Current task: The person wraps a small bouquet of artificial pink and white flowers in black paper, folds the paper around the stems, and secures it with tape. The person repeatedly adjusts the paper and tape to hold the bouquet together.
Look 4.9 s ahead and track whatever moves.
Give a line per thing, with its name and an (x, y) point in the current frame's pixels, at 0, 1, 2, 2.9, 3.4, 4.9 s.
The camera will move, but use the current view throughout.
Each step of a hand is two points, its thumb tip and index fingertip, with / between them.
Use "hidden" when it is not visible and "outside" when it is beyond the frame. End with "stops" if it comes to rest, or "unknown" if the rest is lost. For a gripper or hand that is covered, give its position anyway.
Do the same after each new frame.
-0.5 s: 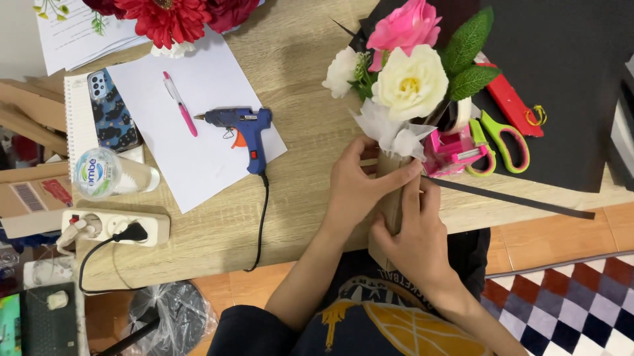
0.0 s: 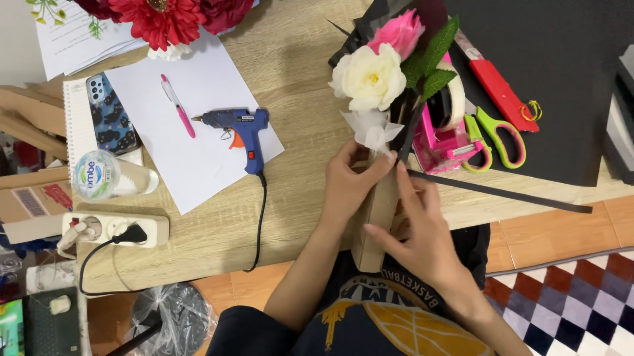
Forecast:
pink and white flower bouquet in black wrap with cardboard base: (384, 124) (362, 134) (363, 136) (379, 142) (383, 144) (348, 140)
left hand: (400, 154)/(382, 144) (372, 164)/(361, 147) (378, 172)/(360, 153) (393, 181)/(383, 154) (397, 191)/(387, 161) (342, 198)/(388, 156)
right hand: (375, 224)/(408, 165) (480, 143)/(475, 155) (442, 199)/(432, 199) (397, 187)/(415, 189) (406, 192)/(428, 189) (355, 244)/(400, 177)

